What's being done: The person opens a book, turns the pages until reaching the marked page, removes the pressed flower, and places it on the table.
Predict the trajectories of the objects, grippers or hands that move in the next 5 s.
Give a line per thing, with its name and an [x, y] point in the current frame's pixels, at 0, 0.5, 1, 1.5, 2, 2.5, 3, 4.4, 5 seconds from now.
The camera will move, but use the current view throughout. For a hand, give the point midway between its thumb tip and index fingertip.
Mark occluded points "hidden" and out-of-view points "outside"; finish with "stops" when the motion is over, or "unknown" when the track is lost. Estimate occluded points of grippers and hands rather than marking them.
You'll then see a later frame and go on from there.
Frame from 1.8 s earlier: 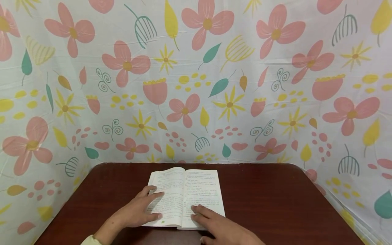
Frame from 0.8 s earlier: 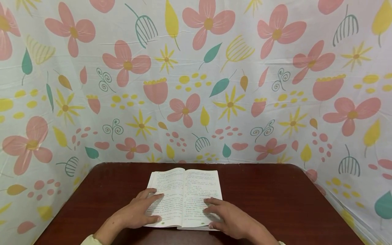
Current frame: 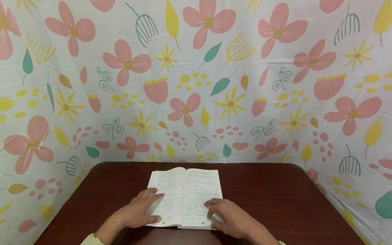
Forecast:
left hand: [169, 207] [169, 207] [169, 207] [169, 199] [159, 178] [165, 184] [170, 203] stops
right hand: [215, 223] [217, 223] [218, 205] [208, 199] [193, 222] [191, 233] [194, 231] [206, 217] [216, 187]

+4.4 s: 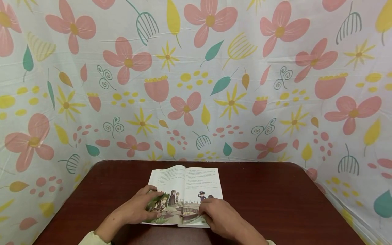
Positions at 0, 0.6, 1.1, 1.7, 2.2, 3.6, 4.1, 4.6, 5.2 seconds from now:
left hand: [170, 203] [170, 203] [167, 187] [158, 174] [166, 185] [169, 203] stops
right hand: [207, 216] [216, 186] [194, 208] [188, 224] [188, 226] [202, 220] [203, 220] [206, 220] [210, 198]

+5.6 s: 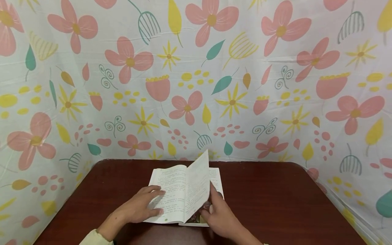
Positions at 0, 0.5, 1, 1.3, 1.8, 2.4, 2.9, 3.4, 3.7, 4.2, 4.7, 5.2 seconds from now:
left hand: [171, 201] [163, 180] [168, 184] [171, 202] [171, 203] [170, 203] [170, 202] [170, 202] [170, 203] [169, 191] [159, 174] [168, 183]
right hand: [209, 191] [192, 217] [190, 228] [192, 225] [201, 219] [204, 215] [207, 215] [214, 215] [216, 206] [211, 187] [191, 216] [188, 229]

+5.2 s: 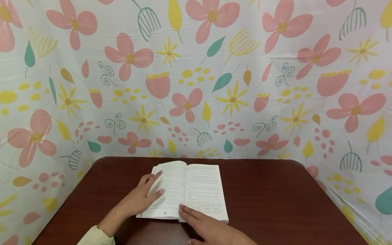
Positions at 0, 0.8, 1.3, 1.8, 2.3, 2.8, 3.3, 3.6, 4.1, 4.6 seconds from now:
left hand: [169, 181] [173, 198] [173, 198] [173, 198] [172, 199] [173, 198] [173, 199] [173, 199] [172, 199] [164, 175]
right hand: [189, 226] [196, 217] [198, 215] [206, 215] [207, 214] [209, 217] [211, 217] [212, 215] [218, 180] [195, 203]

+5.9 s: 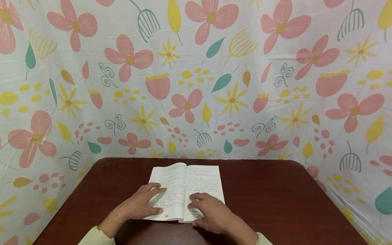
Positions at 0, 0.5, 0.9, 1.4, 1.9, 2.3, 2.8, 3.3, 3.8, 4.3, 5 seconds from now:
left hand: [170, 199] [171, 200] [171, 200] [171, 199] [160, 173] [168, 182] [171, 198] stops
right hand: [197, 216] [200, 216] [208, 213] [212, 182] [190, 210] [188, 219] [195, 213] [200, 215] [204, 217] stops

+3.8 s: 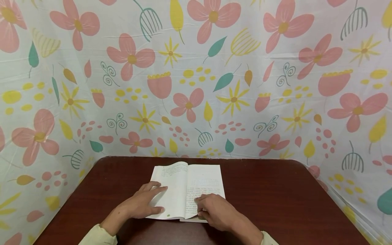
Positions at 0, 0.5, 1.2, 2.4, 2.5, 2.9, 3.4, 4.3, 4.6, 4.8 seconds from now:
right hand: [205, 216] [208, 214] [208, 216] [217, 185] [218, 181] [197, 201] [190, 218] [195, 216] stops

